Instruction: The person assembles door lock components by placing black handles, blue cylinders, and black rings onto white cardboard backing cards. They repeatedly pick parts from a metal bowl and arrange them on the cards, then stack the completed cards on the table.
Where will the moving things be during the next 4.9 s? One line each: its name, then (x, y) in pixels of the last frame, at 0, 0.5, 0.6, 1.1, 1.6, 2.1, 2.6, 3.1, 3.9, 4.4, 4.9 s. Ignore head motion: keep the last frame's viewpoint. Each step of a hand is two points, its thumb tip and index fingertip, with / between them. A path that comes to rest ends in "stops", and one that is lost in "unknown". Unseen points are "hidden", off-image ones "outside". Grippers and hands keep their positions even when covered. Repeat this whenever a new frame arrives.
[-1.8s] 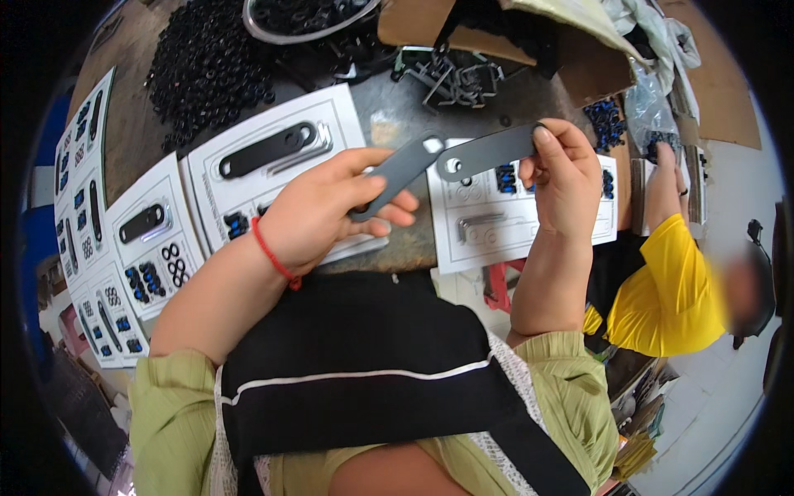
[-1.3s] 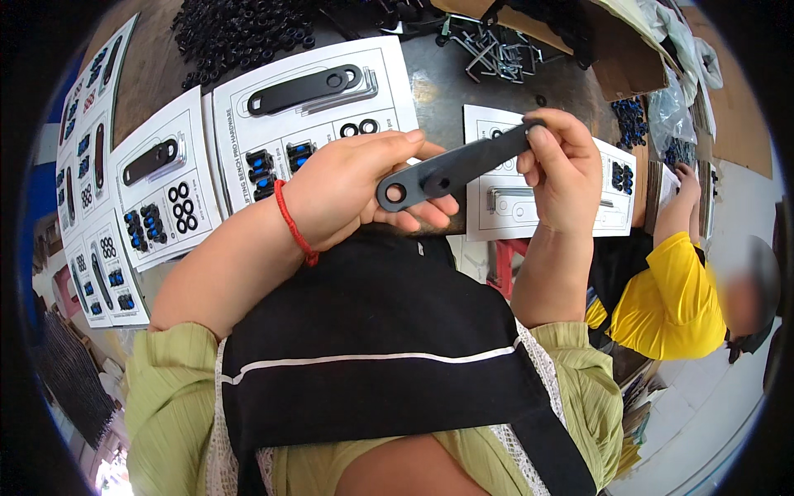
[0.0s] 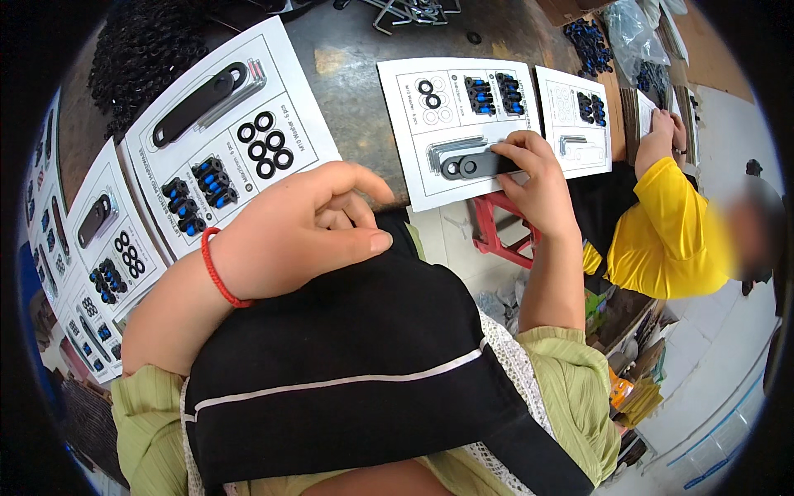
black ring washer: hidden hidden hidden hidden hidden hidden outside outside (441, 83) stops
black ring washer: hidden hidden hidden hidden hidden hidden hidden hidden (461, 84) (443, 99) (436, 96)
black ring washer: hidden hidden hidden hidden hidden hidden hidden outside (372, 106) stops
left hand: (374, 246)/(382, 205) (390, 477)/(367, 476) (396, 487)/outside (261, 448)/(207, 479) (159, 274)/(138, 288) (156, 244)/(142, 250) (131, 101)/(131, 92) outside (365, 114)/(361, 106) stops
right hand: (508, 178)/(499, 150) (507, 168)/(505, 145) (503, 166)/(500, 144) (451, 139)/(437, 118) outside outside outside outside (463, 87)/(465, 85) (448, 99)/(445, 91) (439, 101)/(436, 90)

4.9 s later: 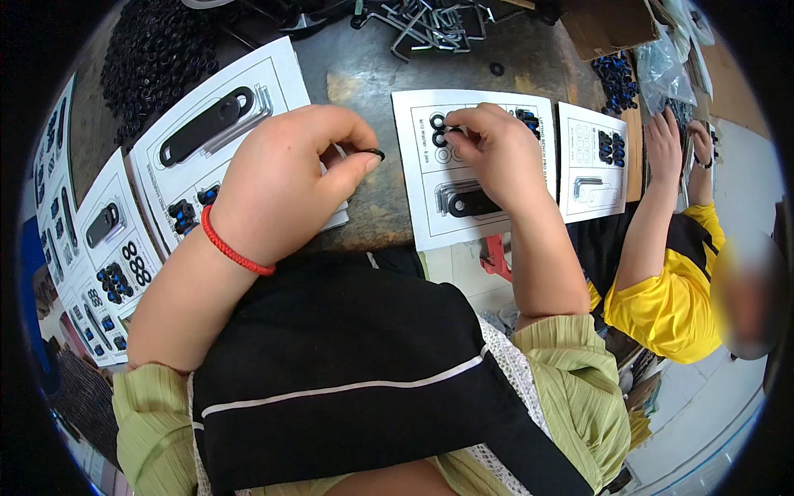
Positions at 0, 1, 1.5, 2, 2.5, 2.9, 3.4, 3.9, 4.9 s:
black flat wrench: (481, 202) (481, 202) (481, 202) (481, 202) (481, 202) (481, 202) (486, 211) (507, 220) (251, 203)
black flat wrench: (486, 201) (486, 201) (486, 201) (486, 201) (486, 201) (486, 201) (493, 212) (513, 222) (256, 201)
white hardware backing card: (473, 170) (473, 170) (473, 170) (473, 170) (473, 170) (481, 157) (480, 169) (509, 172) (249, 153)
black ring washer: (457, 120) (457, 120) (457, 120) (457, 120) (457, 120) (457, 120) (448, 133) (470, 125) (172, 138)
black ring washer: (452, 130) (457, 137) (457, 137) (457, 137) (457, 137) (457, 137) (449, 150) (470, 146) (176, 156)
black ring washer: hidden (468, 164) (461, 155) (460, 158) (460, 158) (460, 158) (450, 170) (469, 170) (180, 176)
black ring washer: (372, 154) hidden hidden (444, 159) (444, 159) (444, 159) (434, 169) (450, 169) (169, 184)
left hand: (368, 160)/(364, 150) (435, 163)/(429, 162) (432, 161)/(419, 150) (444, 270)/(438, 240) (433, 252)/(401, 181) (437, 238)/(434, 188) (417, 218)/(431, 204) (412, 249)/(455, 210) (166, 280)/(171, 218)
right hand: (454, 136)/(452, 124) (481, 166)/(482, 156) (468, 165)/(473, 156) (551, 183)/(556, 165) (536, 178)/(553, 161) (544, 170)/(555, 156) (553, 171)/(557, 162) (577, 184)/(583, 168) (358, 107)/(362, 83)

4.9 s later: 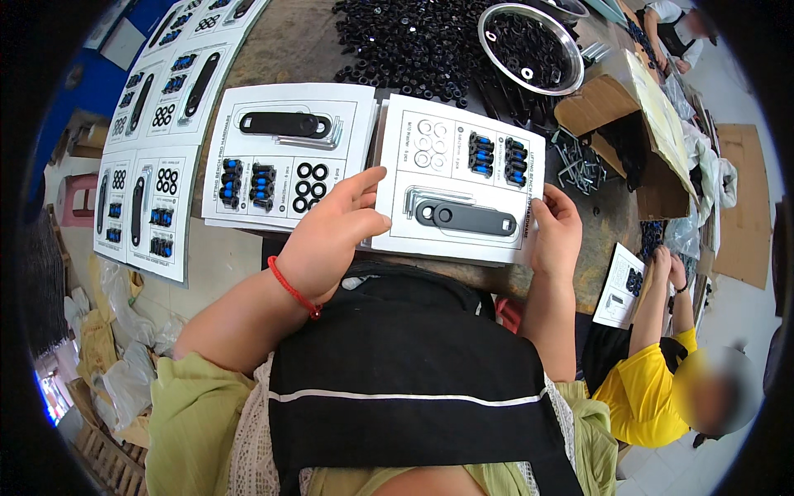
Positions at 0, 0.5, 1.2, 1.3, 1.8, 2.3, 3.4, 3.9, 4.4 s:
white hardware backing card: (623, 288) (623, 288) (623, 288) (623, 288) (623, 288) (622, 286) (606, 276) (563, 256) (563, 257)
left hand: (378, 225)/(389, 181) (379, 242)/(402, 203) (376, 241)/(391, 197) (379, 243)/(390, 193) (382, 244)/(389, 182) (382, 219)/(386, 153) (451, 247)/(462, 187) (423, 247)/(437, 189) (418, 249)/(432, 193)
right hand: (535, 200)/(538, 185) (532, 203)/(536, 188) (525, 204)/(534, 190) (526, 204)/(533, 191) (532, 204)/(539, 192) (630, 274)/(635, 276) (632, 294)/(631, 292) (594, 271)/(596, 267) (600, 202)/(604, 200)

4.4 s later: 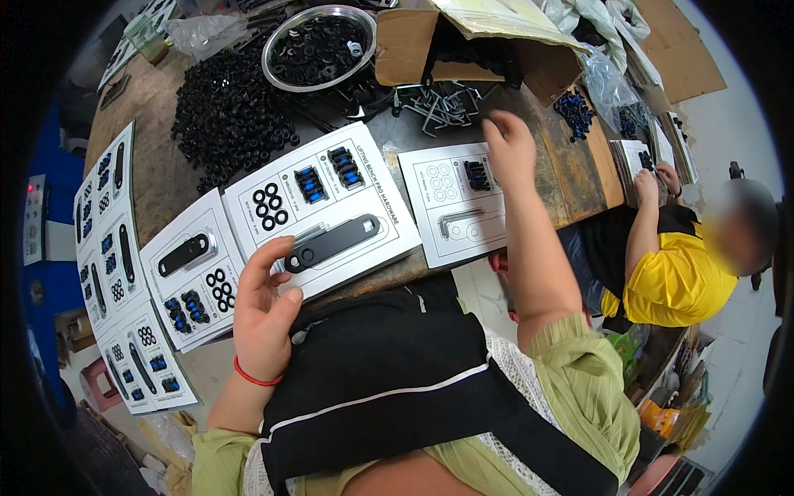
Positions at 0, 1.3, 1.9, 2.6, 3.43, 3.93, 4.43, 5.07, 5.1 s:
black flat wrench: hidden (356, 163) (314, 189) (271, 219) (277, 244) (275, 253) (416, 228) (479, 226) (478, 227)
black flat wrench: hidden hidden hidden (338, 112) (282, 250) (282, 257) (423, 229) (486, 224) (485, 225)
left hand: (293, 295)/(283, 243) (386, 171)/(397, 163) (311, 183)/(342, 171) (269, 213)/(286, 197) (266, 230)/(292, 191) (283, 248)/(284, 204) (338, 264)/(304, 188) (364, 263)/(331, 191) (365, 266)/(337, 194)
right hand: (487, 124)/(492, 118) (426, 165)/(422, 166) (408, 178)/(401, 180) (348, 105)/(357, 106) (311, 271)/(315, 259) (322, 277)/(314, 243) (444, 247)/(438, 216) (509, 226)/(504, 202) (508, 217)/(505, 195)

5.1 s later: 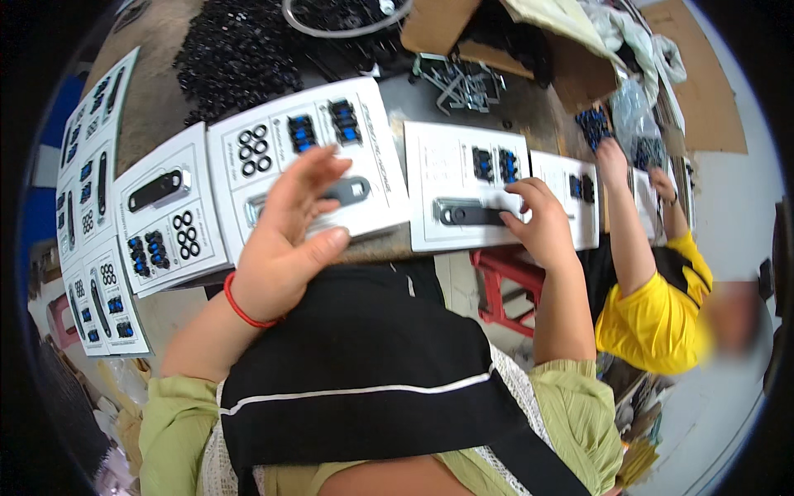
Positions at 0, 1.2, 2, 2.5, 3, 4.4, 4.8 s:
black ring washer: hidden (418, 48) (455, 148) stops
black ring washer: hidden hidden hidden (335, 11) (392, 12) hidden (447, 161)
left hand: (343, 233)/(328, 147) (273, 134)/(283, 97) (345, 27)/(340, 19) outside (384, 11)/(383, 12) (419, 150)/(420, 144) (426, 155)/(423, 150)
right hand: (507, 213)/(508, 189) (423, 55)/(422, 46) (473, 163)/(476, 144) (471, 148)/(471, 130) (443, 87)/(445, 72) (446, 155)/(455, 153) (451, 159)/(449, 154)

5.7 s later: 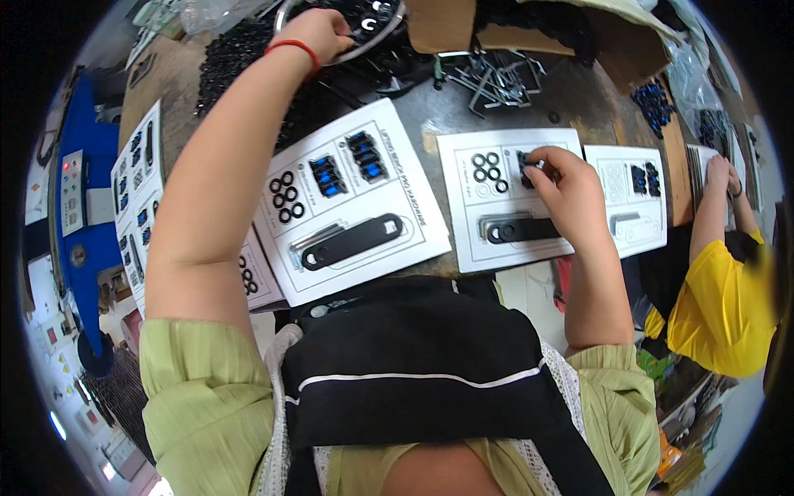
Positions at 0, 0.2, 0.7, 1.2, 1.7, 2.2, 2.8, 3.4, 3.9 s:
black ring washer: hidden (352, 24) (397, 73) (442, 131) (481, 191) stops
left hand: (347, 38)/(341, 31) (354, 32)/(345, 33) (471, 189)/(467, 182) (471, 190)/(463, 178) (253, 164)/(239, 172) (340, 323)/(305, 327) (348, 342)/(318, 344) (419, 340)/(382, 337) (482, 332)/(457, 338)
right hand: (530, 171)/(532, 160) (530, 181)/(532, 169) (507, 192)/(514, 187) (502, 193)/(506, 188) (547, 201)/(550, 198) (452, 256)/(465, 263) (405, 297)/(423, 302) (434, 289)/(444, 295) (564, 233)/(550, 234)

